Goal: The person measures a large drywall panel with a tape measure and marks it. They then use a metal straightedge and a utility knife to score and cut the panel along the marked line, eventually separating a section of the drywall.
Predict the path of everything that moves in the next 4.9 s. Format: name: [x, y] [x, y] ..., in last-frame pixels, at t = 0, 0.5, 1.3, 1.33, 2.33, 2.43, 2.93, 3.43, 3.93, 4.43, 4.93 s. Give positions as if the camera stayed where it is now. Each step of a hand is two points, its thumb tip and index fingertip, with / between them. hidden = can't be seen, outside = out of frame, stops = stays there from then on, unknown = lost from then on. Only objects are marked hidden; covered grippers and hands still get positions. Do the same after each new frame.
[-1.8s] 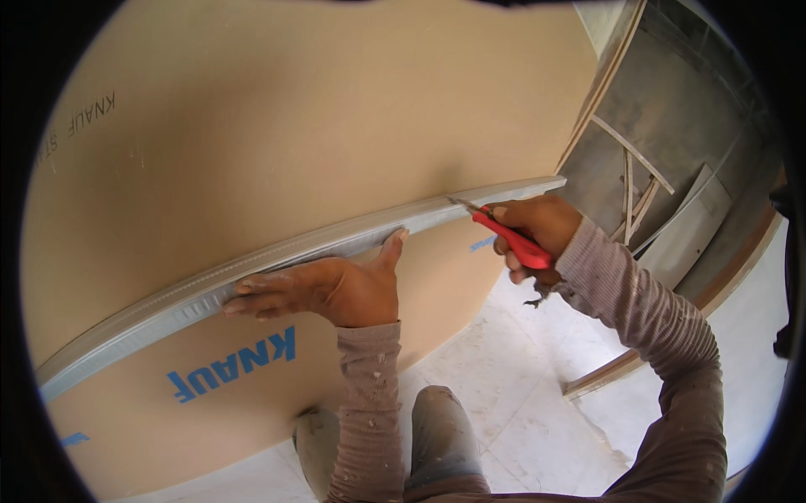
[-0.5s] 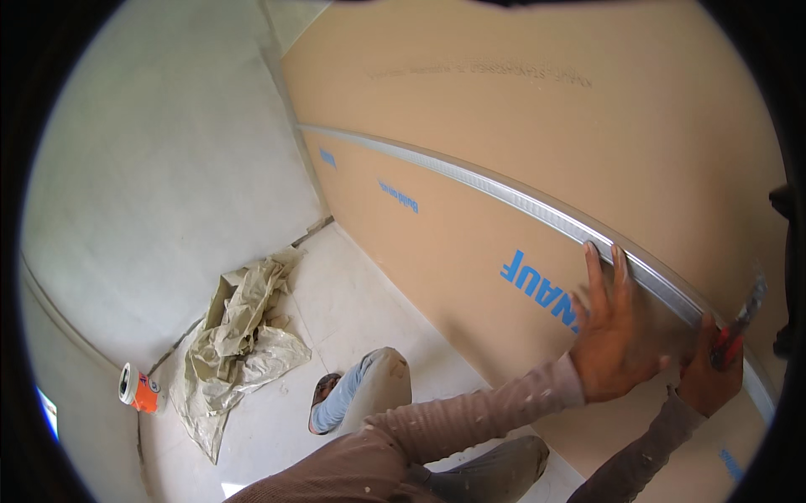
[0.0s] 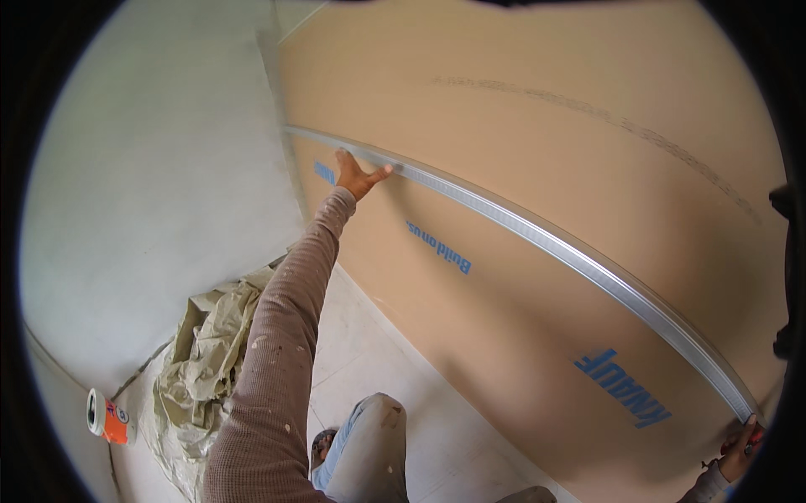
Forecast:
long metal straightedge channel: [542, 235] [454, 187] [408, 172] [408, 171] [358, 151] [354, 151] [364, 154] [362, 152] [362, 151] [377, 158] [379, 157]
red utility knife: hidden [722, 406] [479, 206] [478, 208] [519, 234] [495, 223] [552, 255] [541, 247] [536, 241] [527, 229] [523, 227]
left hand: [396, 171]/[344, 149] [427, 178]/[372, 152] [410, 176]/[359, 150] [402, 172]/[354, 147] [323, 131]/[313, 139] [321, 131]/[312, 139] [323, 134]/[312, 136] [322, 135]/[311, 136] [323, 131]/[315, 141] [357, 153]/[325, 143] [362, 151]/[336, 143]
right hand: [756, 415]/[745, 428] [714, 376]/[708, 384] [460, 198]/[466, 204] [460, 200]/[465, 207] [515, 216]/[517, 239] [494, 209]/[496, 227] [545, 236]/[547, 258] [534, 228]/[538, 247] [528, 222]/[531, 244] [519, 217]/[523, 237] [517, 217]/[518, 240]

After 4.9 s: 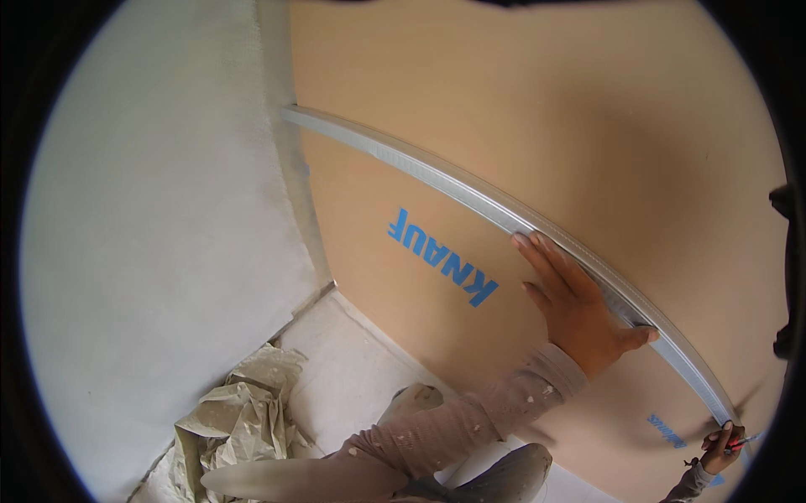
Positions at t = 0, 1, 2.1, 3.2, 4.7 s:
long metal straightedge channel: [554, 239] [336, 115] [347, 121] [470, 184] [623, 299]
red utility knife: [738, 443] [297, 101] [344, 123] [533, 216] [670, 344]
left hand: [656, 332]/[538, 237] [615, 381]/[599, 340] [626, 326]/[599, 284] [625, 294]/[573, 232] [602, 284]/[494, 219]
right hand: [732, 421]/[724, 434] [322, 110]/[319, 97] [378, 141]/[372, 130] [539, 287]/[564, 238] [681, 378]/[687, 349]

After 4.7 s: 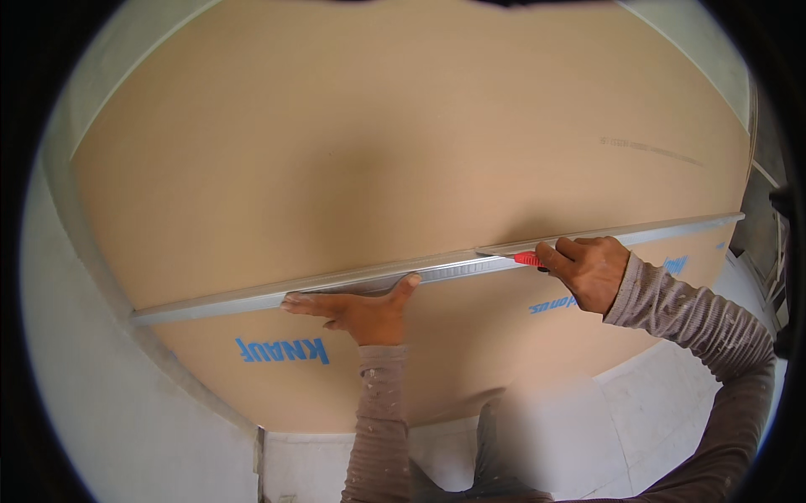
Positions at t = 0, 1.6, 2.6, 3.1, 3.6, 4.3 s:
long metal straightedge channel: [447, 267] [392, 206] [370, 223] [372, 222] [381, 218] [545, 208]
red utility knife: [524, 258] [663, 199] hidden hidden hidden [630, 189]
left hand: [416, 273]/[291, 299] [287, 219]/[230, 251] [273, 231]/[228, 257] [273, 231]/[229, 256] [275, 230]/[230, 256] [208, 276]/[180, 308]
right hand: [567, 270]/[545, 244] [645, 191]/[644, 212] unknown

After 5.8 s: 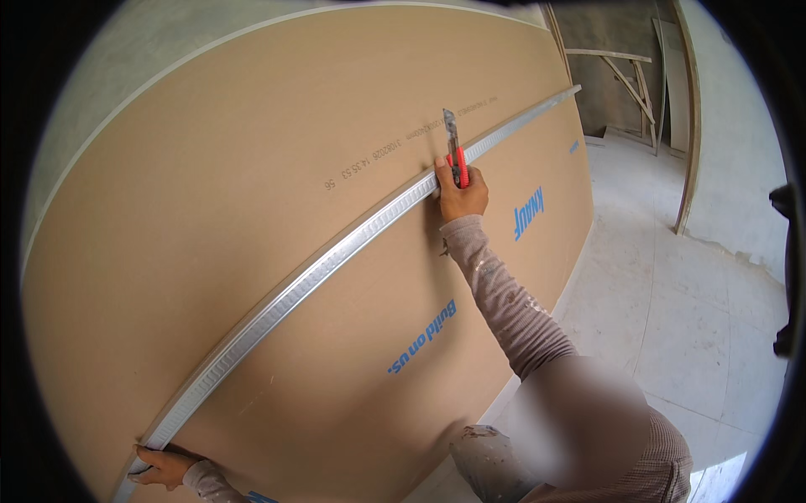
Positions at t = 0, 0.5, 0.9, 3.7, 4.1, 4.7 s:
long metal straightedge channel: [353, 241] [349, 248] [346, 250] [204, 376] [190, 382] [261, 313]
red utility knife: [457, 156] [460, 157] [460, 155] hidden hidden [102, 480]
left hand: [131, 441]/[132, 472] [132, 445]/[132, 478] [133, 445]/[131, 477] [230, 349]/[172, 411] [231, 347]/[171, 403] [245, 361]/[194, 377]

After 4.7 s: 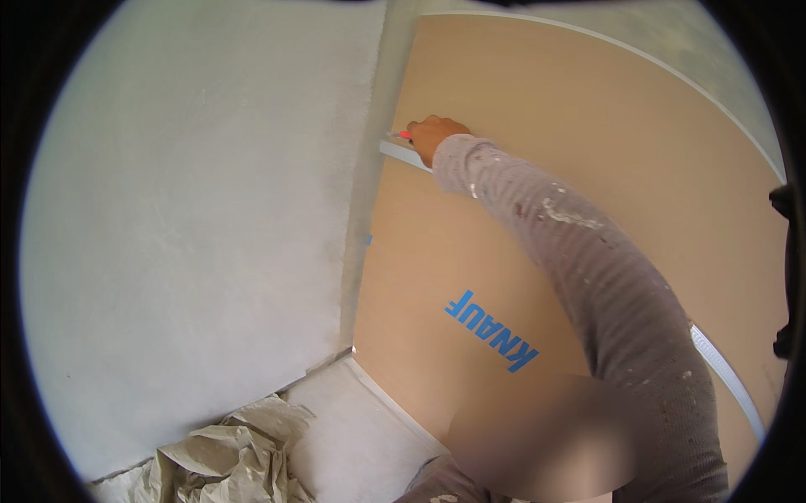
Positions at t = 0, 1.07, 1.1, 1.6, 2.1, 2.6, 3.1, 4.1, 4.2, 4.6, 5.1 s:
long metal straightedge channel: [705, 346] [443, 173] [446, 174] [524, 218] [548, 234] [603, 266] [682, 336] [702, 361] [702, 360] [702, 362] [708, 368]
red utility knife: [404, 135] [472, 169] [481, 172] [587, 228] [633, 263] [652, 279] [726, 361] [752, 409] [755, 413] [756, 421] hidden
left hand: [648, 327]/[619, 276] [652, 327]/[630, 288] [651, 327]/[630, 289] [643, 328]/[624, 286] [631, 330]/[613, 276] [639, 303]/[596, 253] [660, 314]/[589, 256] [659, 312]/[584, 256] stops
right hand: [431, 145]/[419, 136] [496, 186]/[486, 179] [507, 191]/[498, 185] [606, 257]/[607, 245] [628, 314]/[622, 280] [660, 316]/[661, 296] [737, 387]/[736, 360] unknown

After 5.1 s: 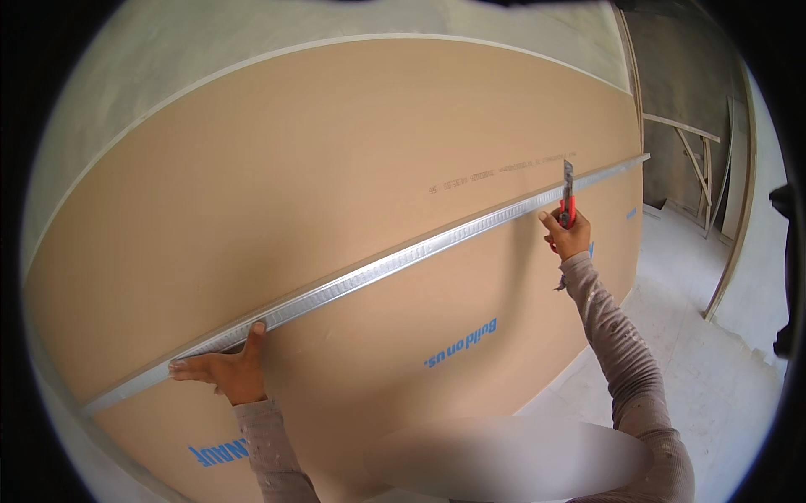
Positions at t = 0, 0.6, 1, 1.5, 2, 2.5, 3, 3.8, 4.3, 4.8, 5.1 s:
long metal straightedge channel: [380, 267] [406, 252] [447, 262] [489, 259] [500, 265] [497, 269] [522, 258] [547, 254] [563, 224] [562, 229] [554, 232]
red utility knife: [568, 201] [541, 188] [547, 205] [542, 240] [489, 228] [470, 244] [557, 211] [623, 192] [595, 199] [595, 193] [581, 199]
left hand: [260, 323]/[179, 364] [266, 317]/[184, 361] [470, 276]/[361, 296] [495, 259]/[415, 300] [480, 275]/[424, 311] [494, 277]/[430, 307] [495, 281]/[421, 291] [484, 278]/[417, 293] [543, 255]/[507, 264] [578, 227]/[552, 235] [572, 222]/[551, 245]
right hand: [542, 214]/[554, 217] [520, 202]/[546, 198] [527, 220]/[552, 209] [534, 254]/[547, 229] [523, 235]/[501, 219] [501, 247]/[482, 237] [582, 209]/[568, 202] [610, 205]/[617, 201] [589, 203]/[596, 197] [608, 196]/[595, 188] [594, 201]/[580, 193]

